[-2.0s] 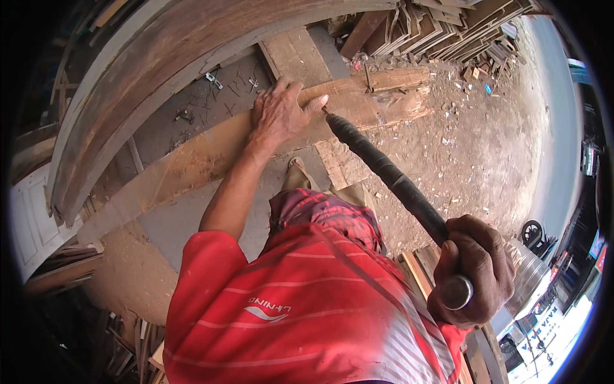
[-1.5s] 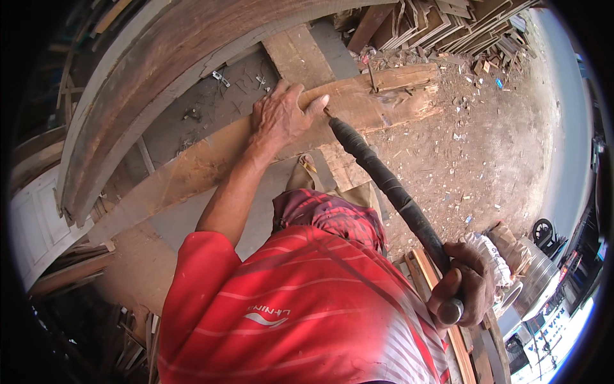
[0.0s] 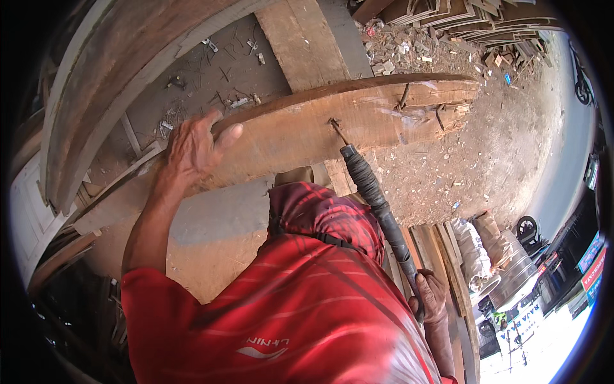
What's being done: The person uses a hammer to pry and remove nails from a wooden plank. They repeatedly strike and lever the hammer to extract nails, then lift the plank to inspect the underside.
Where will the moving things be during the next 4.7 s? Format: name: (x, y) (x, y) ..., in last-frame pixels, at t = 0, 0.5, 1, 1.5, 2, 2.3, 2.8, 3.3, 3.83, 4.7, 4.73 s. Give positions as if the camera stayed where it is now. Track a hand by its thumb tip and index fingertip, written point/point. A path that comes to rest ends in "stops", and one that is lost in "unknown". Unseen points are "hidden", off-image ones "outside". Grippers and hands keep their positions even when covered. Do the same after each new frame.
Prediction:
claw hammer with black wrapped handle: (388, 226) (391, 212) (392, 206) (387, 196) (388, 190) (428, 210) (413, 216) (404, 204) (390, 191) stops
long wooden plank with nails: (273, 139) (266, 136) (270, 135) (269, 135) (266, 119) (266, 112) (259, 112) (257, 115) (257, 115) (265, 125) (265, 124)
left hand: (243, 127)/(212, 118) (239, 116)/(213, 110) (241, 118)/(215, 111) (246, 116)/(219, 114) (243, 109)/(220, 109) (243, 104)/(219, 96) (249, 105)/(218, 109) (250, 104)/(214, 118) (249, 105)/(218, 99) (249, 114)/(222, 106) (248, 114)/(220, 106)
right hand: (410, 298)/(418, 274) (424, 271)/(425, 252) (420, 264)/(425, 243) (416, 240)/(421, 218) (415, 242)/(421, 224) (460, 270)/(452, 262) (441, 284)/(432, 271) (428, 266)/(423, 254) (405, 247)/(411, 235) stops

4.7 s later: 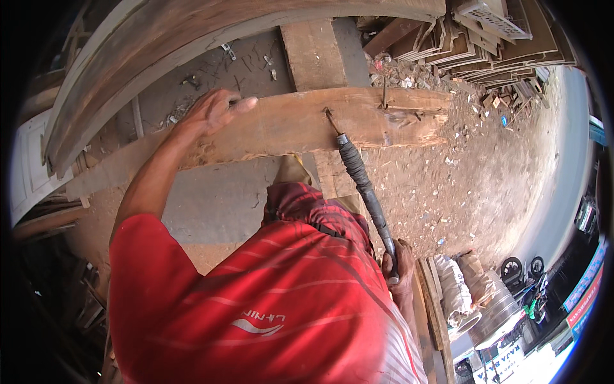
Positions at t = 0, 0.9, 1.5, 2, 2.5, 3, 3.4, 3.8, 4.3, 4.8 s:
claw hammer with black wrapped handle: (372, 204) (366, 204) (372, 184) (379, 181) (391, 200) (395, 205) (409, 195) (396, 213) (372, 213) (388, 211)
long wooden plank with nails: (269, 125) (267, 134) (259, 110) (252, 111) (250, 120) (233, 128) (249, 123) (249, 123) (245, 125) (239, 129)
left hand: (257, 105)/(233, 99) (252, 106)/(230, 109) (259, 95)/(233, 98) (264, 111)/(244, 95) (269, 98)/(246, 91) (307, 139)/(297, 100) (391, 195)/(397, 182) (373, 183)/(381, 156) (313, 102)/(294, 76) (308, 92)/(294, 84)
right hand: (386, 253)/(394, 241) (382, 240)/(388, 228) (387, 234)/(394, 224) (394, 240)/(398, 229) (438, 265)/(437, 252) (434, 269)/(432, 254) (399, 267)/(431, 226) (421, 246)/(403, 213) (373, 235)/(369, 227) (415, 239)/(399, 219)

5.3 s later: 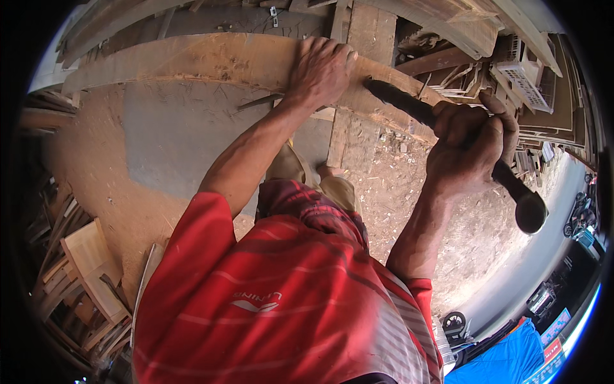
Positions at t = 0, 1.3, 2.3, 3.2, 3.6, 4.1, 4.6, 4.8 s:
claw hammer with black wrapped handle: (456, 130) (468, 168) (401, 222) (339, 205) (363, 220) (490, 258) (481, 211) (537, 315)
long wooden plank with nails: (273, 63) (266, 61) (229, 65) (278, 65) (307, 79) (315, 80) stops
left hand: (353, 56)/(347, 50) (338, 112)/(362, 55) (266, 55)/(264, 12) (251, 39)/(233, 39) (297, 50)/(266, 48) (296, 48)/(263, 49) (293, 49)/(267, 43) (294, 49)/(266, 42)
right hand: (495, 121)/(482, 97) (466, 131)/(461, 128) (390, 201)/(381, 212) (331, 205)/(330, 213) (357, 218)/(354, 223) (467, 251)/(462, 243) (471, 219)/(466, 219) (553, 334)/(548, 313)

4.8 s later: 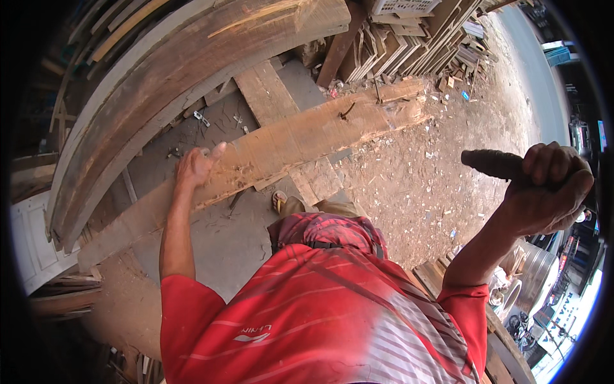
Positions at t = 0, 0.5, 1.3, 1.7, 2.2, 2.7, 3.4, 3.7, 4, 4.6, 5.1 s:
claw hammer with black wrapped handle: (547, 175) (476, 125) (534, 169) (486, 131) (428, 144) (401, 167) (418, 156) (567, 166) (409, 164) (402, 173) (520, 122)
right hand: (578, 172)/(556, 161) (456, 140)/(451, 145) (529, 151)/(511, 150) (467, 147)/(456, 154) (418, 163)/(420, 168) (394, 173)/(405, 177) (412, 169)/(416, 178) (591, 162)/(571, 155) (404, 170)/(412, 175) (395, 175)/(404, 185) (498, 134)/(488, 142)

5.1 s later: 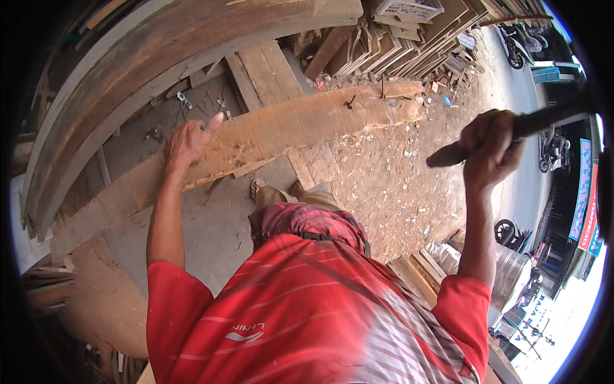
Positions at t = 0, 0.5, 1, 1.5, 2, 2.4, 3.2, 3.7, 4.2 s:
claw hammer with black wrapped handle: (523, 127) (565, 148) (493, 109) (401, 153) (493, 102) (519, 93) (558, 140) (387, 173) (409, 157)
long wooden plank with nails: (248, 140) (253, 140) (244, 143) (246, 144) (245, 142) (246, 142) (244, 143) (246, 142) (240, 120)
left hand: (223, 117)/(198, 123) (223, 116)/(200, 124) (227, 114)/(203, 125) (228, 115)/(203, 121) (225, 114)/(202, 122) (221, 115)/(201, 121) (220, 113)/(204, 122) (235, 167)/(243, 132) (214, 151)/(233, 101)
right hand: (504, 134)/(494, 140) (576, 123)/(556, 116) (485, 123)/(477, 127) (396, 163)/(406, 167) (453, 124)/(455, 120) (482, 112)/(482, 115) (551, 123)/(536, 132) (377, 184)/(386, 190) (393, 169)/(391, 172)

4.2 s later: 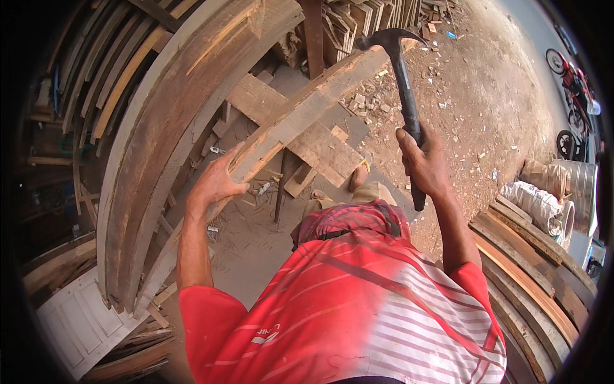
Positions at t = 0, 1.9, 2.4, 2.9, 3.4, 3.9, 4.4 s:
claw hammer with black wrapped handle: (410, 113) (380, 153) (495, 53) (514, 37) outside (323, 7) (322, 17)
long wooden plank with nails: (254, 156) (277, 168) (296, 140) (294, 146) (290, 149) (293, 149) (299, 148)
left hand: (245, 190)/(242, 144) (279, 197)/(257, 166) (285, 110)/(257, 110) (322, 85)/(305, 102) (323, 83)/(310, 102) (320, 88)/(303, 105) (317, 89)/(303, 108)
right hand: (398, 133)/(402, 136) (380, 173)/(388, 167) (501, 59)/(468, 58) (555, 53)/(499, 16) outside outside outside

